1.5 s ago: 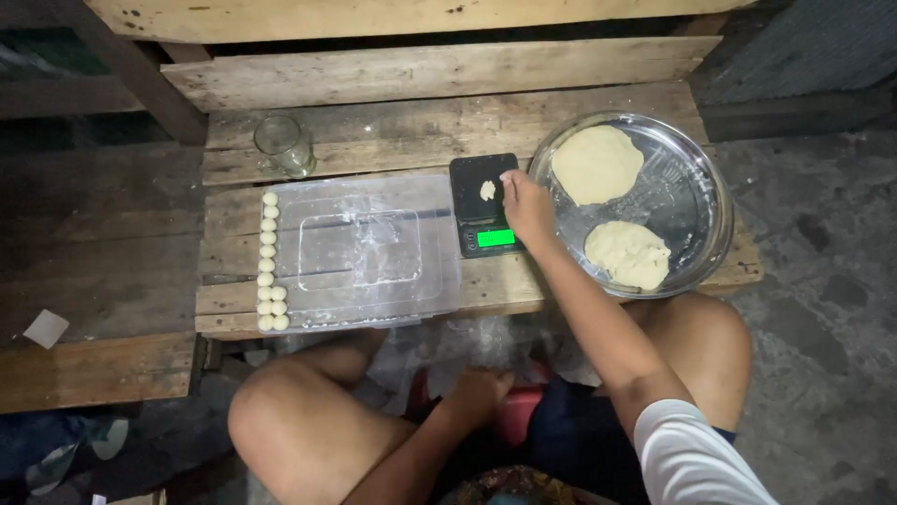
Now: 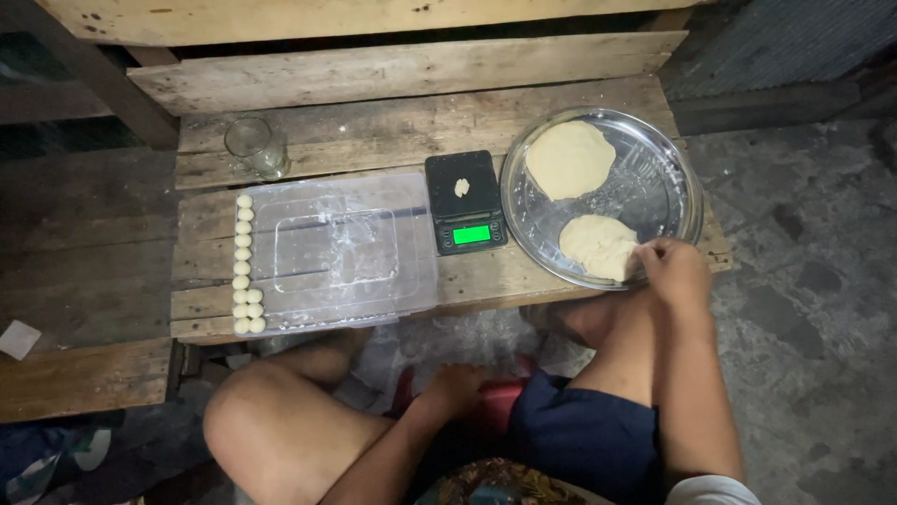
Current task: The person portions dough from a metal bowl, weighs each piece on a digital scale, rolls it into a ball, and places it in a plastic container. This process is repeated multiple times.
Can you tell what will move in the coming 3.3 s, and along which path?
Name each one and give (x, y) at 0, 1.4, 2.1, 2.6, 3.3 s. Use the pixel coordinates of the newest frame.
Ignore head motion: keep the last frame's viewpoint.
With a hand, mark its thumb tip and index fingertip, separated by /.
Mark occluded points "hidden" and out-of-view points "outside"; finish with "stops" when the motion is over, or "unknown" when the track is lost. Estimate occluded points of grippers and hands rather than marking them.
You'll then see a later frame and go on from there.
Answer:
right hand: (641, 249)/(639, 252) (465, 186)/(464, 190) (638, 254)/(636, 246) (632, 241)/(642, 222) (467, 189)/(459, 190)

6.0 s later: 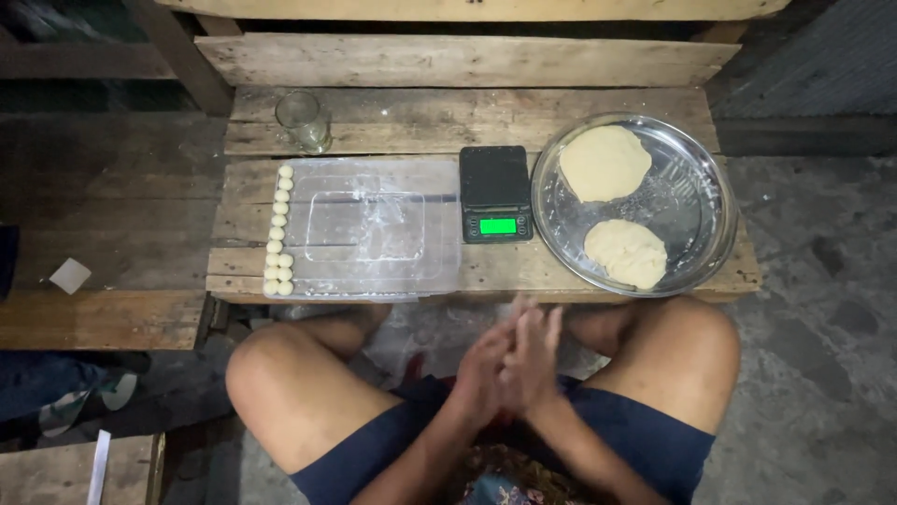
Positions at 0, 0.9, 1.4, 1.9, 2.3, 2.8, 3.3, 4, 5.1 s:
small dough piece: hidden hidden (488, 354) (269, 242) hidden hidden hidden (292, 251) (292, 251)
left hand: (512, 347)/(526, 317) (510, 350)/(519, 324) (487, 347)/(491, 337) (283, 236)/(271, 237) (292, 242)/(280, 240) (298, 254)/(292, 245) (315, 253)/(296, 243) (480, 304)/(472, 306) (613, 343)/(637, 308)
right hand: (493, 347)/(509, 302) (497, 367)/(516, 314) (531, 366)/(549, 300) (638, 325)/(665, 277) (616, 299)/(625, 268) (616, 296)/(622, 268) (626, 287)/(641, 260) (645, 266)/(654, 250) (653, 259)/(656, 250)

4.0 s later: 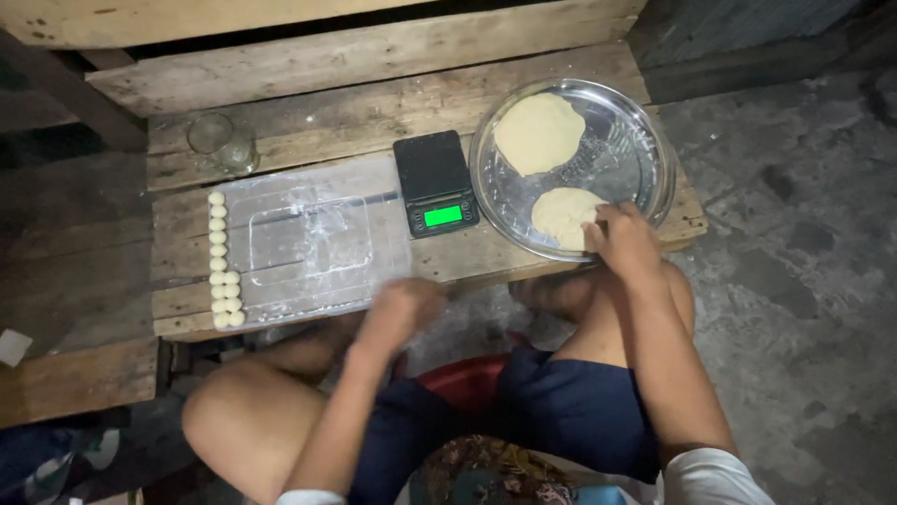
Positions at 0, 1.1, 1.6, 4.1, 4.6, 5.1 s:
left hand: (434, 295)/(427, 299) (574, 307)/(589, 269) (587, 253)/(589, 197) (478, 276)/(473, 276) (510, 332)/(504, 327) (518, 339)/(518, 335)
right hand: (589, 227)/(596, 209) (596, 219)/(598, 208) (593, 216)/(592, 213) (685, 438)/(685, 417) (605, 228)/(612, 211) (604, 231)/(610, 223)

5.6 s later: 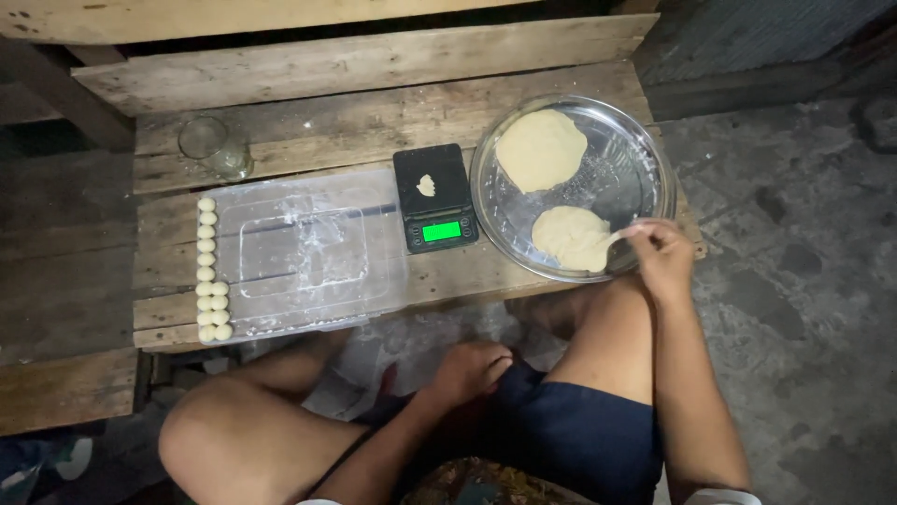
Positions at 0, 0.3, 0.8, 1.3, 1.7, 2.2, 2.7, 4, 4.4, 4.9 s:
left hand: (512, 362)/(512, 360) (512, 367)/(513, 364) (501, 370)/(500, 370) (499, 379)/(501, 378) (502, 377)/(497, 379) (500, 377)/(496, 381) (508, 383)/(503, 387) (506, 382)/(501, 390) (503, 382)/(495, 384) (501, 382)/(500, 381)
right hand: (631, 227)/(630, 230) (588, 214)/(589, 194) (416, 220)/(426, 179) (424, 186)/(429, 172) (439, 171)/(433, 162) (512, 190)/(497, 171) (595, 247)/(597, 234) (506, 219)/(510, 189) (423, 206)/(430, 183) (422, 185)/(437, 181)

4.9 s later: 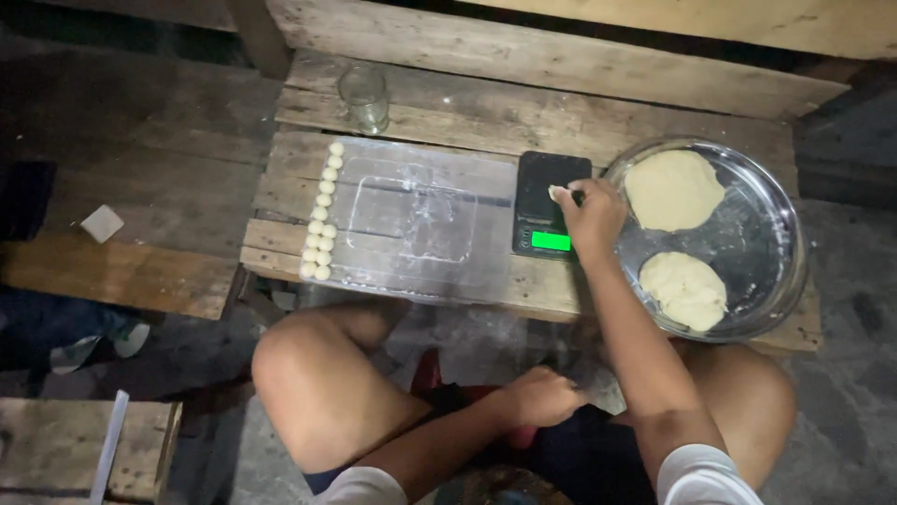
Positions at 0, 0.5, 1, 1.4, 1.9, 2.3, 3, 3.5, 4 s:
right hand: (555, 189)/(571, 189) (608, 203)/(608, 194) (635, 240)/(635, 243) (655, 244)/(643, 252) (591, 239)/(605, 255) (561, 203)/(582, 180) (574, 197)/(573, 182) (668, 321)/(681, 283) (707, 307)/(719, 312)

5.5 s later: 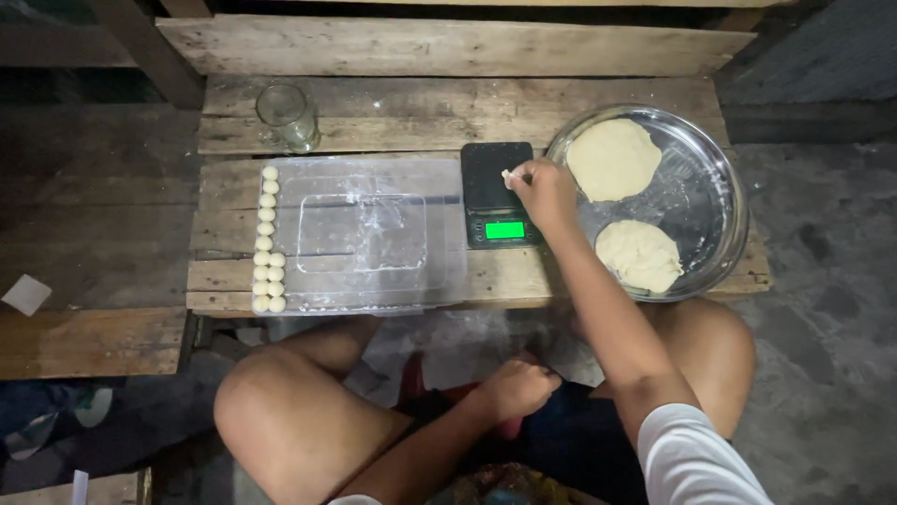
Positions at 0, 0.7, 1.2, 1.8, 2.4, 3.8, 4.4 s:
small dough piece: (509, 178) (510, 178) (510, 178) (508, 177) (520, 146) (500, 177) (500, 177)
right hand: (510, 178)/(512, 180) (527, 167)/(538, 171) (551, 184)/(548, 174) (508, 184)/(505, 162) (516, 152)/(523, 129) (561, 253)/(569, 247) (590, 254)/(588, 253)

